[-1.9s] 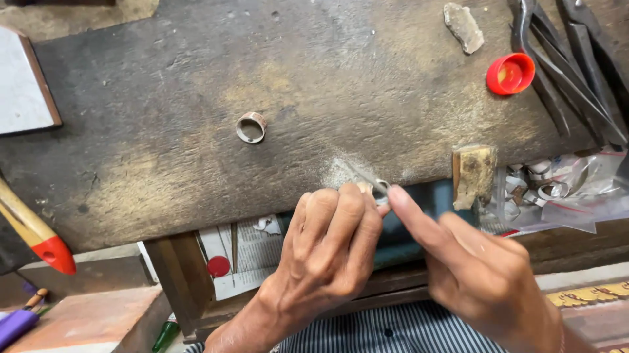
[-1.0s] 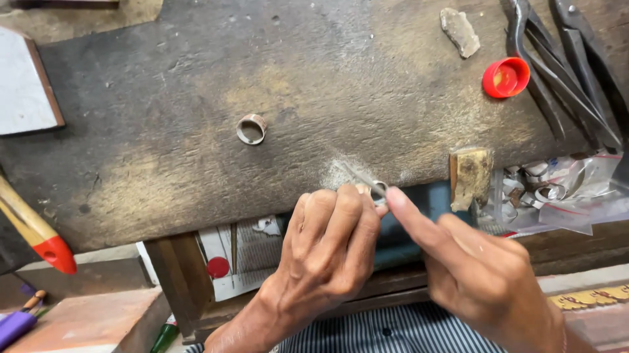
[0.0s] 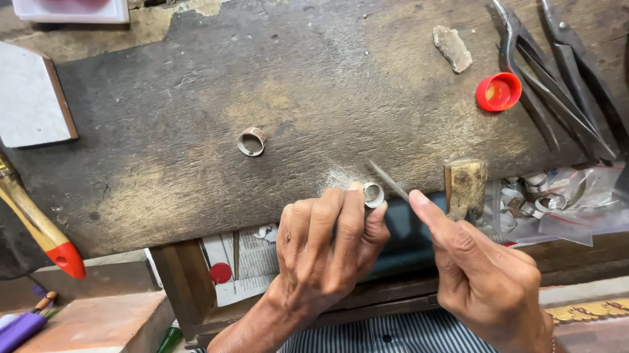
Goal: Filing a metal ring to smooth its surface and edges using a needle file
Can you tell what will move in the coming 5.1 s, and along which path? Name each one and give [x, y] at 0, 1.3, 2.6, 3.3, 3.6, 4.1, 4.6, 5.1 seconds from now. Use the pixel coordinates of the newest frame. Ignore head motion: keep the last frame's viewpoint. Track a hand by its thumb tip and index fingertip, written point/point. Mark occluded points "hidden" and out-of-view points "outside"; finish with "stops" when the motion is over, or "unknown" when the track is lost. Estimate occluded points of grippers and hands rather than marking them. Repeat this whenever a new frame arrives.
wide silver ring: [372, 195] [377, 193] [375, 189] [374, 189] [375, 191] [374, 190] [375, 193] [415, 231]
needle file with red handle: [397, 188] [375, 180] [386, 196] [373, 183] [376, 186] [379, 184] [384, 179] [452, 214]
left hand: [381, 209]/[359, 192] [380, 202]/[365, 196] [381, 199]/[361, 196] [375, 196]/[360, 204] [378, 198]/[360, 199] [381, 197]/[359, 196] [384, 203]/[360, 202] [416, 250]/[412, 223]
right hand: [440, 234]/[420, 203] [428, 228]/[398, 194] [443, 240]/[411, 211] [430, 236]/[399, 196] [431, 242]/[399, 202] [433, 244]/[404, 201] [444, 225]/[410, 195] [438, 236]/[439, 223]

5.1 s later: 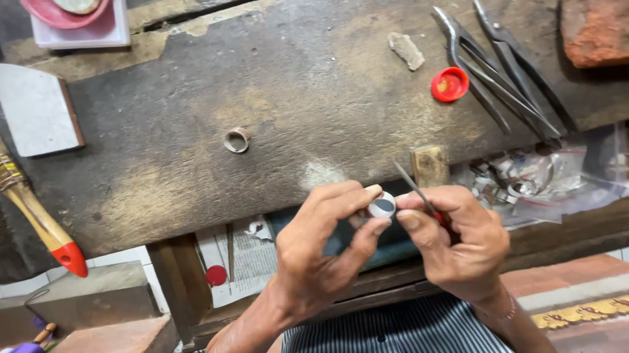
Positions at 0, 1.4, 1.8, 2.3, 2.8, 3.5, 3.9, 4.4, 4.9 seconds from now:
wide silver ring: [382, 206] [389, 223] [388, 220] [387, 218] [384, 216] [384, 216] [385, 217] [390, 220] [389, 212]
needle file with red handle: [418, 192] [426, 195] [460, 185] [473, 179] [472, 179] [467, 184] [454, 193] [428, 219] [404, 227]
left hand: [381, 219]/[372, 191] [388, 245]/[377, 213] [388, 239]/[381, 200] [392, 238]/[381, 198] [387, 234]/[381, 200] [384, 226]/[385, 202] [388, 232]/[384, 211] [377, 226]/[380, 206] [380, 234]/[385, 205]
right hand: [407, 213]/[408, 202] [412, 213]/[412, 205] [439, 207]/[430, 197] [447, 206]/[438, 194] [446, 205]/[438, 194] [444, 206]/[436, 194] [437, 208]/[431, 199] [420, 225]/[416, 212] [405, 229]/[405, 219]

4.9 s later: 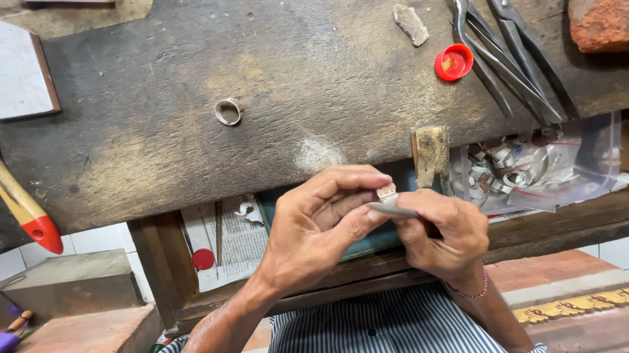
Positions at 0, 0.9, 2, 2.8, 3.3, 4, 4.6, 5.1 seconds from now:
wide silver ring: [387, 193] [383, 198] [375, 196] [373, 198] [378, 200] [359, 188] stops
needle file with red handle: [400, 211] [406, 202] [403, 198] [399, 198] [406, 200] [416, 199] [407, 197] [404, 196]
left hand: [377, 213]/[384, 184] [380, 219]/[375, 188] [374, 213]/[361, 157] [370, 211]/[343, 142] [380, 224]/[365, 169] [368, 211]/[352, 173] [368, 211]/[357, 179] [367, 212]/[354, 180]
right hand: [401, 213]/[402, 202] [400, 208]/[407, 200] [394, 206]/[397, 195] [396, 204]/[397, 196] [403, 207]/[405, 198] [412, 205]/[417, 192] [408, 204]/[411, 191] [407, 205]/[410, 192]

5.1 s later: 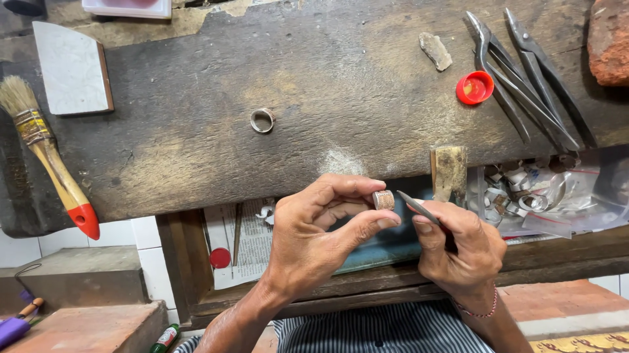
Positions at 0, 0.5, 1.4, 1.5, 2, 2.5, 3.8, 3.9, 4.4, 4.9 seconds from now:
wide silver ring: [383, 200] [389, 203] [401, 210] [402, 212] [403, 209] [411, 218] [434, 207] stops
needle file with red handle: [423, 211] [425, 211] [419, 231] [429, 224] [427, 220] [435, 224] [444, 205] stops
left hand: [388, 221]/[378, 191] [387, 224]/[394, 184] [394, 209]/[418, 190] [393, 210]/[416, 193] [395, 211]/[408, 194] [409, 226]/[415, 204] [425, 220]/[428, 195] [425, 218]/[428, 195] [432, 213]/[437, 200] [428, 213]/[433, 200]
right hand: [425, 220]/[428, 207] [426, 219]/[431, 206] [417, 226]/[427, 222] [414, 229]/[433, 220] [419, 226]/[426, 219] [427, 227]/[440, 223] [478, 229]/[461, 212] stops

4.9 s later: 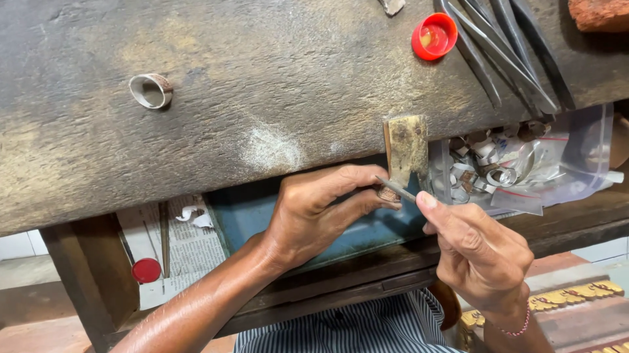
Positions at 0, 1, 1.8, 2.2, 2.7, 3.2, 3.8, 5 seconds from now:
needle file with red handle: [404, 193] [394, 194] [388, 190] [388, 190] [387, 189] [395, 199] [404, 202] [392, 193]
right hand: [444, 219]/[426, 201] [447, 212]/[416, 203] [439, 206]/[414, 196] [438, 212]/[415, 199] [438, 209]/[411, 196] [448, 219]/[419, 206] [450, 221]/[431, 209] [448, 220]/[417, 202]

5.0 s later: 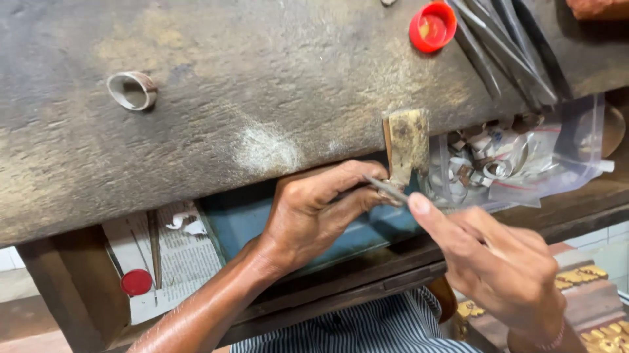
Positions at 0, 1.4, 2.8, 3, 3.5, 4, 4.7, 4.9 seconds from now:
needle file with red handle: [393, 191] [387, 186] [396, 191] [399, 191] [396, 189] [400, 197] [391, 189] [419, 184]
right hand: [452, 217]/[420, 199] [451, 208]/[417, 192] [456, 206]/[423, 196] [456, 213]/[426, 198] [452, 212]/[423, 197] [453, 230]/[432, 204] [459, 211]/[419, 197] [456, 213]/[454, 181]

